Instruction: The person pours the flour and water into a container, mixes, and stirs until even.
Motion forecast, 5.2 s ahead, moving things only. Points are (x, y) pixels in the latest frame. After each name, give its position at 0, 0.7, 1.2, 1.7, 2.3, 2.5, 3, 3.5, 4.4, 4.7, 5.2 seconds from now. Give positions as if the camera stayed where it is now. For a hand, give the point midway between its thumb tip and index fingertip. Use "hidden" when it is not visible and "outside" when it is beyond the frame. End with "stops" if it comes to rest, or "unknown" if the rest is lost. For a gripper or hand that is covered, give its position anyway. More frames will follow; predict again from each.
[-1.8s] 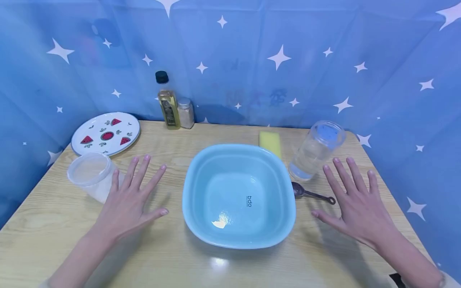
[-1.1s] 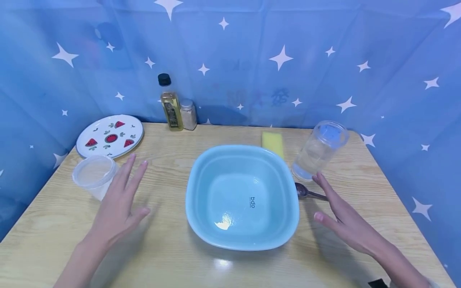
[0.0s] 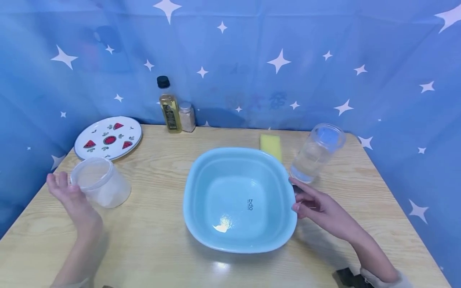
short translucent plastic flour jar: (101, 182) (103, 176) (105, 175) (113, 165) (168, 147) (184, 156) (199, 163) (209, 177) (214, 175) stops
left hand: (67, 175) (104, 168) (107, 170) (121, 160) (173, 147) (190, 156) (211, 165) (222, 179) (225, 182) (225, 174) (229, 172)

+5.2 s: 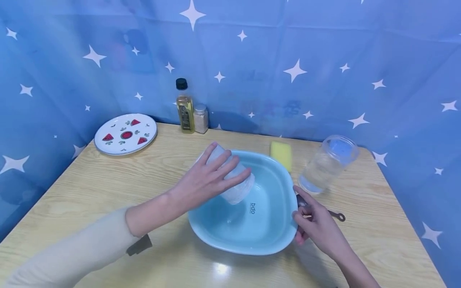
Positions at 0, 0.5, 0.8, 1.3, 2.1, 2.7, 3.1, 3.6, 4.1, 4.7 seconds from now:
short translucent plastic flour jar: (228, 174) (227, 175) (227, 176) (228, 176) (234, 178) (240, 179) stops
left hand: (240, 175) (243, 178) (244, 182) (246, 182) (253, 188) (255, 194) stops

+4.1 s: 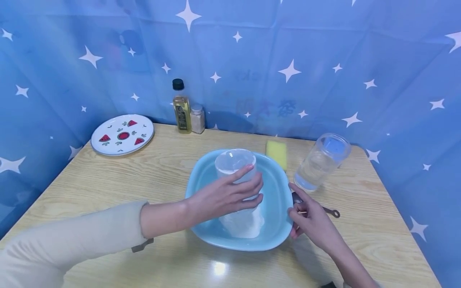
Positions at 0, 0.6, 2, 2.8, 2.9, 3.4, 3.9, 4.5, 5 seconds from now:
short translucent plastic flour jar: (236, 175) (237, 175) (223, 160) (159, 160) (155, 161) (143, 163) (143, 171) stops
left hand: (249, 194) (251, 192) (236, 168) (165, 157) (162, 158) (149, 160) (149, 167) (117, 171) (169, 192)

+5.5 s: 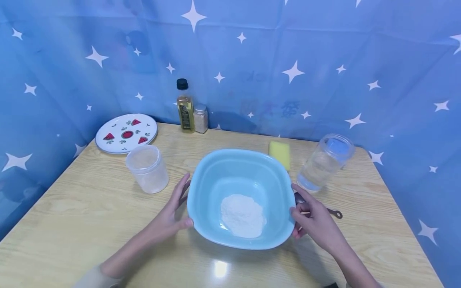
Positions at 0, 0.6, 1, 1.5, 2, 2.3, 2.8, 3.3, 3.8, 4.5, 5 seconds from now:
tall clear water cup: (325, 162) (325, 162) (325, 162) (325, 162) (326, 162) (326, 163) (338, 156) (329, 160) (316, 167) (310, 173) (310, 173)
right hand: (297, 197) (298, 197) (312, 191) (352, 162) (334, 157) (334, 156) (342, 149) (328, 156) (315, 166) (307, 172) (303, 168)

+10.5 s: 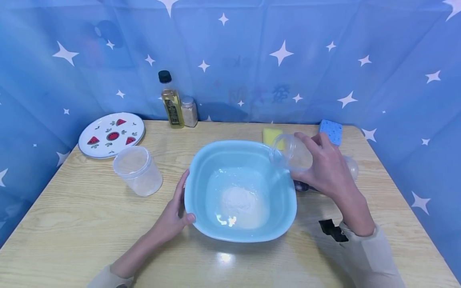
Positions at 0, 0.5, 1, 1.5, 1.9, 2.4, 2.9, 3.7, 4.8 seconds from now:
tall clear water cup: (313, 158) (313, 159) (313, 158) (303, 150) (320, 142) (330, 135) (321, 135) stops
dark brown measuring spoon: (306, 187) (306, 187) (306, 187) (306, 187) (306, 187) (306, 187) (306, 187) (314, 188) (329, 159)
right hand: (297, 153) (296, 155) (295, 155) (303, 145) (321, 133) (336, 125) (329, 125) (332, 189) (359, 181)

